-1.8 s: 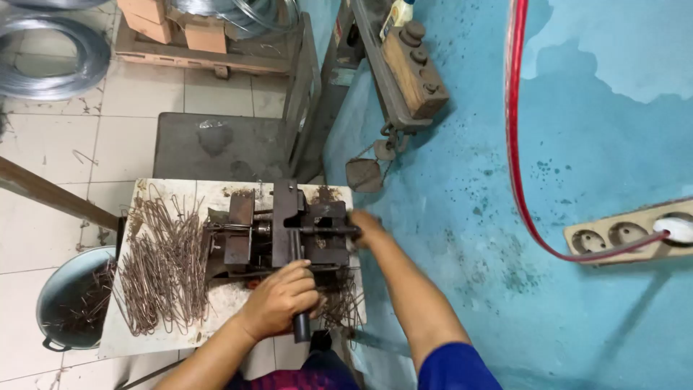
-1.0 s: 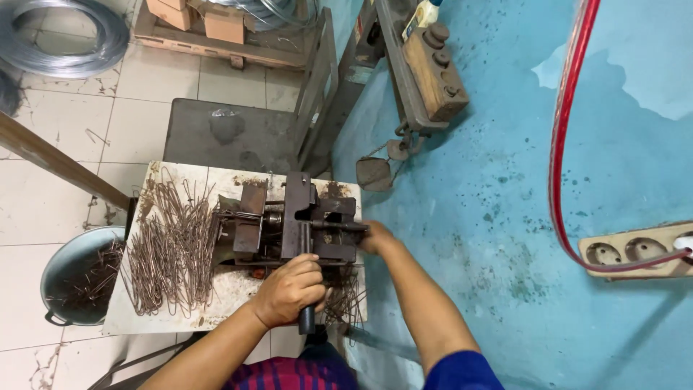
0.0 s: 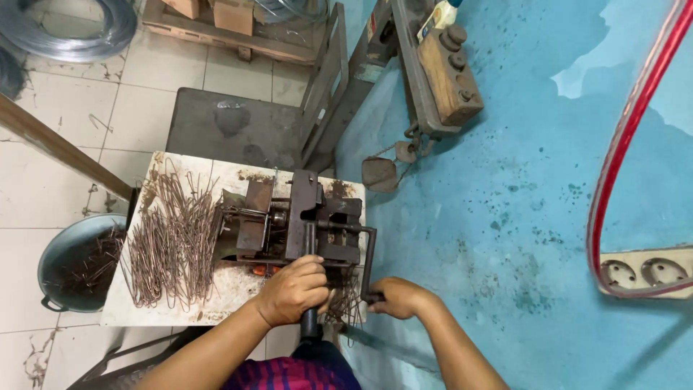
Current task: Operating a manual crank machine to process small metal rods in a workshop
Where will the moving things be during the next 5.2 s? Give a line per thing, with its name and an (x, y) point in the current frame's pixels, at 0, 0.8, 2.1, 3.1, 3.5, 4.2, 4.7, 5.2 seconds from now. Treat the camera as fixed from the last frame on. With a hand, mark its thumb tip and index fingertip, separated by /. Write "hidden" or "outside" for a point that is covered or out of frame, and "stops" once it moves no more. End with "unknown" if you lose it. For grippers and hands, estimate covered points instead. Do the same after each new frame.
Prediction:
metal crank handle: (368, 269) (370, 189) (374, 268) (361, 237) stops
hinged clamp lever with black grip: (310, 251) (311, 250) (324, 224) (307, 100) stops
hairpin-shaped copper rod: hidden hidden hidden hidden hidden (215, 267) (283, 243) (289, 217)
thin straight wire: hidden hidden hidden hidden hidden (252, 305) (268, 290) (262, 296)
left hand: (336, 295)/(316, 299) (337, 303)/(321, 297) (355, 218)/(328, 230) (203, 260)/(196, 250) (199, 294)/(195, 292) (192, 270)/(178, 243) (251, 230)/(251, 236) (258, 245)/(260, 217)
right hand: (368, 311)/(374, 306) (378, 177)/(379, 159) (378, 297)/(370, 297) (218, 301)/(223, 293) (205, 303)/(203, 295) (257, 282)/(253, 269) (326, 267)/(326, 264) (324, 217)/(326, 214)

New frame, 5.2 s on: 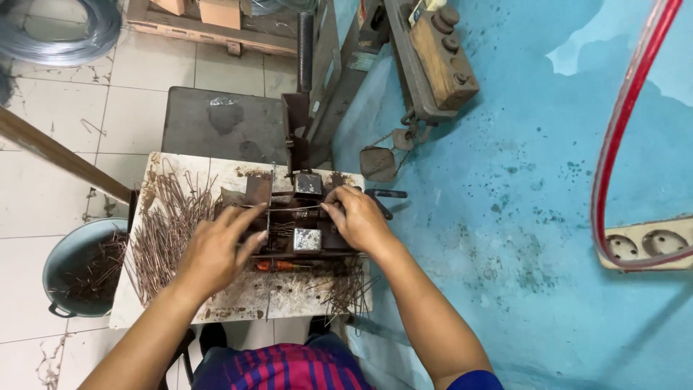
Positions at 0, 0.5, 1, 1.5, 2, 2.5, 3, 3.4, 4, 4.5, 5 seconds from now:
metal crank handle: (379, 204) (379, 204) (379, 204) (383, 208) (378, 241) (371, 203) (374, 222) (371, 196) (374, 251) (409, 197) (372, 221)
hinged clamp lever with black grip: (303, 92) (303, 92) (303, 92) (303, 92) (303, 92) (303, 92) (303, 92) (303, 92) (298, 90) (320, 193) (313, 240)
hairpin-shaped copper rod: (290, 209) (273, 210) (258, 210) (262, 208) (260, 208) (261, 209) (262, 208) (264, 209) (256, 206) stops
left hand: (261, 237)/(261, 210) (283, 238)/(279, 211) (273, 234)/(278, 208) (271, 239)/(273, 218) (269, 235)/(274, 217) (270, 238)/(281, 195) (272, 239)/(286, 193) (273, 238)/(284, 189) (297, 65)/(263, 31) (364, 183)/(333, 192) (346, 286)/(336, 284)
right hand: (325, 207)/(327, 204) (309, 214)/(309, 213) (269, 274)/(272, 259) (384, 233)/(393, 207) (375, 233)/(375, 232) (370, 225)/(368, 198) (369, 231)/(361, 221) (369, 229)/(369, 193) (369, 287)/(373, 260) (419, 192)/(433, 184) (366, 240)/(369, 240)

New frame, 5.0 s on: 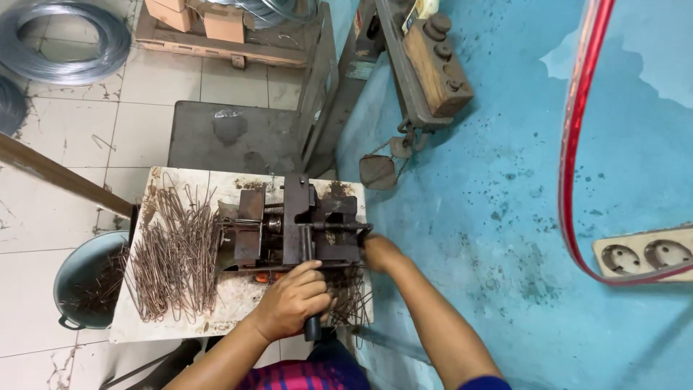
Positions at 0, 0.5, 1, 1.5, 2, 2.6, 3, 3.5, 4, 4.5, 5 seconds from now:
metal crank handle: (364, 236) (384, 204) (368, 268) (364, 209) (384, 220) (366, 273) (382, 254) (387, 278) (378, 255) (371, 242) (371, 242)
hinged clamp lever with black grip: (306, 256) (307, 258) (308, 258) (307, 257) (308, 259) (307, 261) (308, 258) (311, 163) (296, 114) (298, 109) (298, 109)
left hand: (334, 304)/(325, 302) (329, 305)/(319, 307) (333, 306)/(317, 304) (331, 306)/(319, 304) (330, 309)/(316, 307) (332, 310)/(315, 309) (331, 312)/(319, 307) (343, 139)/(319, 145) (297, 134)/(288, 86) (208, 256)/(202, 250) (206, 311)/(204, 307)
right hand: (363, 254)/(367, 254) (410, 194)/(420, 183) (381, 314)/(383, 301) (385, 210)/(364, 192) (421, 223)/(423, 212) (376, 316)/(387, 311) (388, 262)/(410, 275) (381, 289)/(391, 312) (362, 279)/(377, 263) (271, 319)/(279, 311) (210, 322)/(209, 306)

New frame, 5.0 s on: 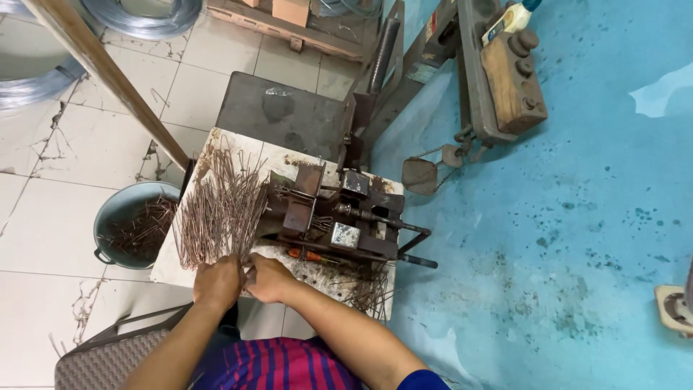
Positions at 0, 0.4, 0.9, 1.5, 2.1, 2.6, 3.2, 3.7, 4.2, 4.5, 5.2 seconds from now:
metal crank handle: (413, 245) (413, 245) (413, 245) (413, 245) (413, 245) (413, 245) (413, 245) (421, 239) (411, 231) (417, 201) (401, 237)
hairpin-shaped copper rod: hidden hidden (233, 237) (313, 237) (336, 213) (322, 202) (318, 204) (309, 199) stops
left hand: (238, 272)/(236, 267) (215, 275)/(221, 260) (225, 252)/(229, 236) (277, 226)/(293, 222) (303, 190)/(313, 190) (323, 237)/(325, 204) (335, 214)/(328, 205) (314, 218)/(323, 209) (314, 221)/(324, 201) (313, 223)/(335, 182) (349, 161)/(341, 118)
right hand: (246, 281)/(246, 266) (248, 284)/(251, 272) (253, 270)/(257, 258) (353, 256)/(363, 247) (379, 230)/(378, 229) (360, 208)/(360, 208) (349, 224)/(347, 227) (411, 254)/(422, 241) (402, 238)/(406, 238) (408, 232)/(420, 195) (381, 277)/(395, 251)

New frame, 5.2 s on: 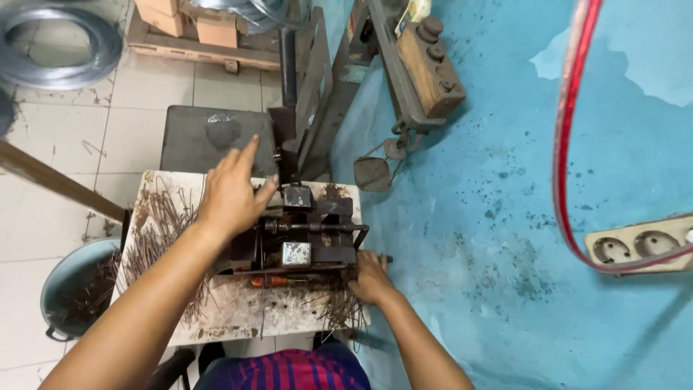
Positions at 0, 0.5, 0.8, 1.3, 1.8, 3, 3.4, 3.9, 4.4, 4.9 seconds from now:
metal crank handle: (360, 241) (389, 260) (380, 200) (359, 254) (366, 191) (363, 260) (364, 192) (367, 256) (379, 218) (383, 258)
hinged clamp lever with black grip: (288, 106) (296, 114) (305, 244) (304, 257) (306, 256) (304, 254) (306, 255) (305, 255) (306, 256) (308, 172)
left hand: (276, 179)/(258, 138) (325, 90)/(310, 76) (344, 283)/(319, 282) (330, 305)/(318, 305) (331, 307)/(317, 307) (328, 300)/(319, 301) (329, 301)/(316, 302) (331, 296)/(316, 301) (327, 297)/(317, 302) (341, 142)/(316, 159)
right hand: (348, 285)/(357, 255) (400, 296)/(397, 278) (398, 178)/(405, 164) (362, 292)/(361, 288) (381, 168)/(383, 158) (378, 316)/(383, 307) (372, 175)/(373, 163) (372, 309)/(386, 308) (395, 215)/(430, 239) (381, 281)/(399, 306)

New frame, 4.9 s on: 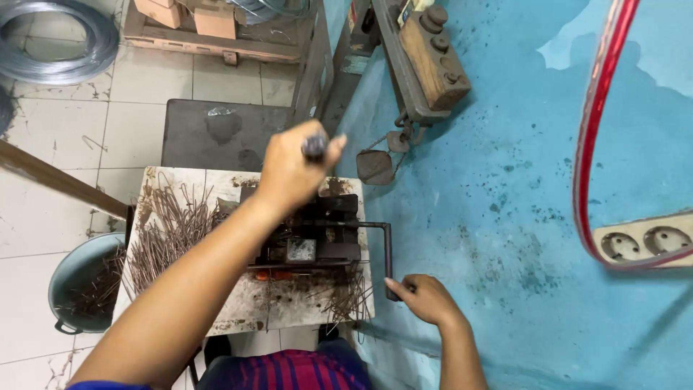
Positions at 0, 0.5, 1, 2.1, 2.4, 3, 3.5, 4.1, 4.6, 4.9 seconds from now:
metal crank handle: (389, 260) (379, 247) (381, 250) (367, 245) stops
hinged clamp lever with black grip: (311, 171) (294, 106) stops
hairpin-shaped copper rod: hidden hidden hidden hidden hidden (221, 280) (286, 251) (285, 226) (274, 226) (259, 225)
left hand: (344, 141)/(319, 159) (296, 123)/(284, 79) (275, 219)/(273, 229) (199, 299)/(188, 286) (199, 304)/(194, 291) (193, 271)/(204, 251) (262, 238)/(266, 225) (258, 243)/(257, 221) (279, 247)/(275, 224) (276, 242)/(276, 223)
right hand: (385, 279)/(403, 303) (361, 277)/(376, 254) (366, 275)/(378, 256) (213, 314)/(211, 294) (211, 317)/(211, 297) (253, 293)/(252, 276) (329, 266)/(325, 269) (317, 226)/(317, 223) (305, 233)/(305, 232) (271, 278)/(277, 272)

